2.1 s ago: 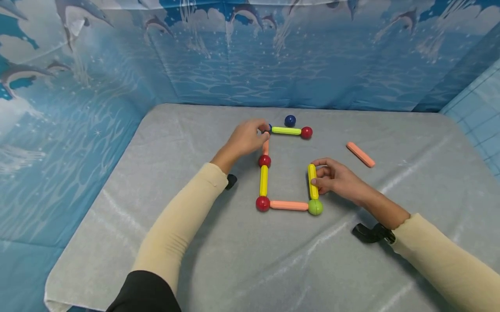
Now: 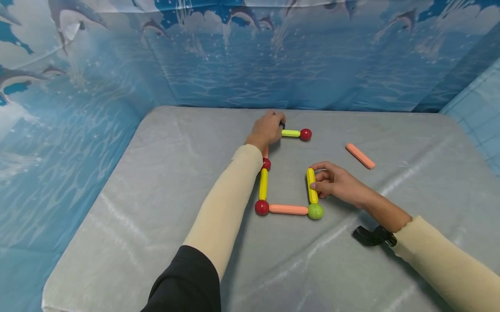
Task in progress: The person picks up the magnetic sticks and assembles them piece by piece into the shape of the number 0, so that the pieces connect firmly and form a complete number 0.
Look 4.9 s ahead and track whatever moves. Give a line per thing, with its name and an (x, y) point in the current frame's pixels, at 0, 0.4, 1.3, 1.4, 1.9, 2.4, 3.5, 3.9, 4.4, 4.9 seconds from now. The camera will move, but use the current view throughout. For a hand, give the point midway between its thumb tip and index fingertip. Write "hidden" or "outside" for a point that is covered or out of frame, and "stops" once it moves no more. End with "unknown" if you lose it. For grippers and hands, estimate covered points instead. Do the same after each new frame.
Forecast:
dark blue magnetic ball: (282, 125) (281, 126) (290, 146) (292, 153) (293, 157) (291, 154) (307, 162) stops
left hand: (291, 125) (290, 128) (301, 145) (303, 151) (303, 157) (299, 154) (316, 162) stops

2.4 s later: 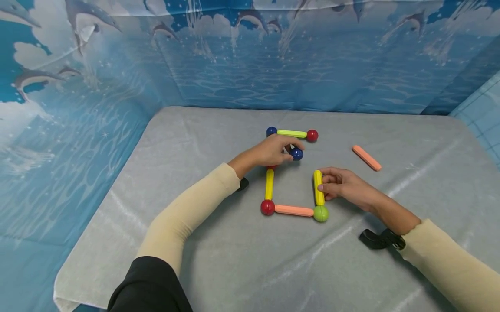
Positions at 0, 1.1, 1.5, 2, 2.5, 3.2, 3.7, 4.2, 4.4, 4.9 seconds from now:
dark blue magnetic ball: (297, 154) (314, 163) (316, 164) (316, 165) (315, 165) (318, 168) stops
left hand: (306, 155) (322, 163) (325, 165) (324, 166) (322, 163) (283, 158) (281, 163) stops
right hand: (324, 178) (324, 179) (324, 179) (324, 181) (324, 181) (326, 182) (328, 183) (344, 166) (361, 151) (380, 151)

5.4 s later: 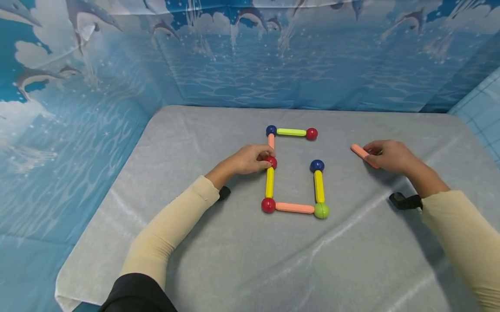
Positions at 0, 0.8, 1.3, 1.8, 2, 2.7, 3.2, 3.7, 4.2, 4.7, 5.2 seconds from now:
salmon-pink magnetic stick: (365, 156) (364, 152) (356, 146) (343, 141) (335, 139) (320, 140) (316, 143) (315, 145) stops
right hand: (373, 153) (370, 150) (360, 137) (348, 132) (340, 132) (326, 133) (324, 136) (323, 137) (322, 139) (323, 140) (322, 143)

